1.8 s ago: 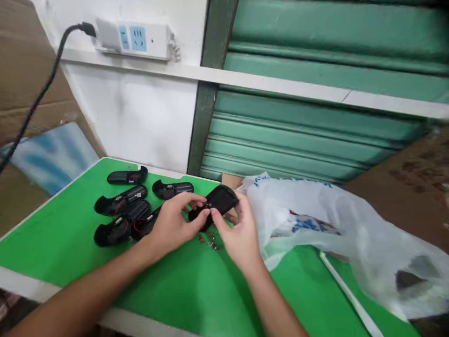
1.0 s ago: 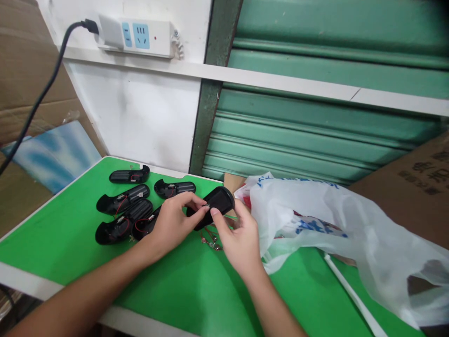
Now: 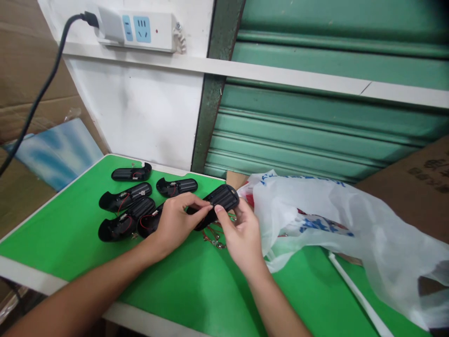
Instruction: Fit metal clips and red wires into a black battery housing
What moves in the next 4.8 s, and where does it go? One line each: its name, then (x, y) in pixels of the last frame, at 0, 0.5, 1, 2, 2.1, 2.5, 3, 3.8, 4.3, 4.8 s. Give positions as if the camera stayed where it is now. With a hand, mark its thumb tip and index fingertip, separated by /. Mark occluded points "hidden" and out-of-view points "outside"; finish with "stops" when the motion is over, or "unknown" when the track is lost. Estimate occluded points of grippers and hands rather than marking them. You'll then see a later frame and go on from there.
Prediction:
black two-slot battery housing: (217, 204) (216, 216) (215, 214) (214, 212) (213, 212) (214, 211) (200, 207) (197, 204) (199, 206) (204, 219)
red wire with metal clip: hidden hidden hidden hidden hidden hidden hidden (210, 237) (223, 208) (221, 208)
left hand: (210, 207)/(209, 208) (212, 209)/(216, 195) (216, 214)/(215, 200) (214, 213)/(214, 195) (213, 213)/(213, 195) (212, 213)/(212, 194) (200, 194)/(200, 189) (196, 193)/(197, 191) (199, 194)/(198, 195) (206, 203)/(205, 205)
right hand: (216, 205)/(218, 198) (220, 208)/(218, 195) (217, 208)/(224, 180) (216, 209)/(226, 180) (216, 209)/(227, 180) (216, 208)/(226, 180) (227, 212)/(221, 209) (217, 227)/(213, 229) (226, 202)/(224, 194) (222, 202)/(221, 202)

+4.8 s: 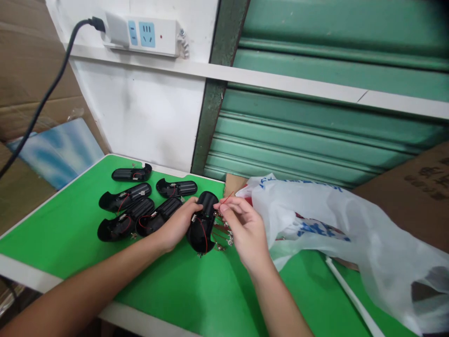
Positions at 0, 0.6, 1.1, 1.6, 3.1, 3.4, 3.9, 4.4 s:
black two-slot battery housing: (203, 221) (202, 221) (202, 220) (203, 219) (202, 215) (202, 214) (205, 212) (206, 211)
red wire with metal clip: (220, 210) (212, 212) (210, 212) (210, 214) (208, 217) (207, 217) (209, 226) (210, 227)
left hand: (205, 205)/(204, 207) (206, 205)/(206, 206) (205, 204)/(203, 206) (203, 204)/(202, 204) (212, 211)/(209, 200) (211, 210)/(209, 198) (211, 207)/(206, 185) (210, 208)/(207, 186)
right hand: (221, 204)/(220, 205) (215, 210)/(212, 209) (213, 211)/(211, 211) (215, 211)/(212, 211) (214, 213)/(206, 212) (213, 216)/(205, 205) (221, 208)/(223, 190) (211, 211)/(208, 195)

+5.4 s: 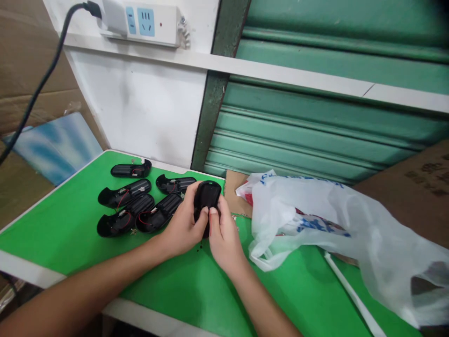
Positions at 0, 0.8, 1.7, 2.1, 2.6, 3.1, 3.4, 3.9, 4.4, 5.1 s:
black two-slot battery housing: (207, 205) (202, 206) (201, 214) (202, 209) (206, 212) (207, 211) (207, 212) (207, 212) (207, 212) (201, 220)
red wire with metal clip: (210, 223) (207, 223) (204, 223) (208, 225) (210, 226) (211, 228) (211, 228) (210, 227) (209, 228) (200, 235)
left hand: (208, 207)/(207, 185) (208, 201)/(206, 181) (198, 190)/(207, 189) (203, 206)/(206, 184) (211, 208)/(208, 177) (213, 209)/(207, 173) (213, 208)/(207, 173) (211, 211)/(211, 181) (209, 211)/(210, 182) (209, 206)/(211, 192)
right hand: (211, 207)/(209, 192) (216, 206)/(217, 184) (211, 213)/(202, 212) (215, 209)/(207, 199) (214, 207)/(210, 187) (215, 210)/(218, 180) (214, 210)/(218, 181) (214, 211)/(218, 182) (214, 211)/(217, 182) (234, 206)/(245, 177)

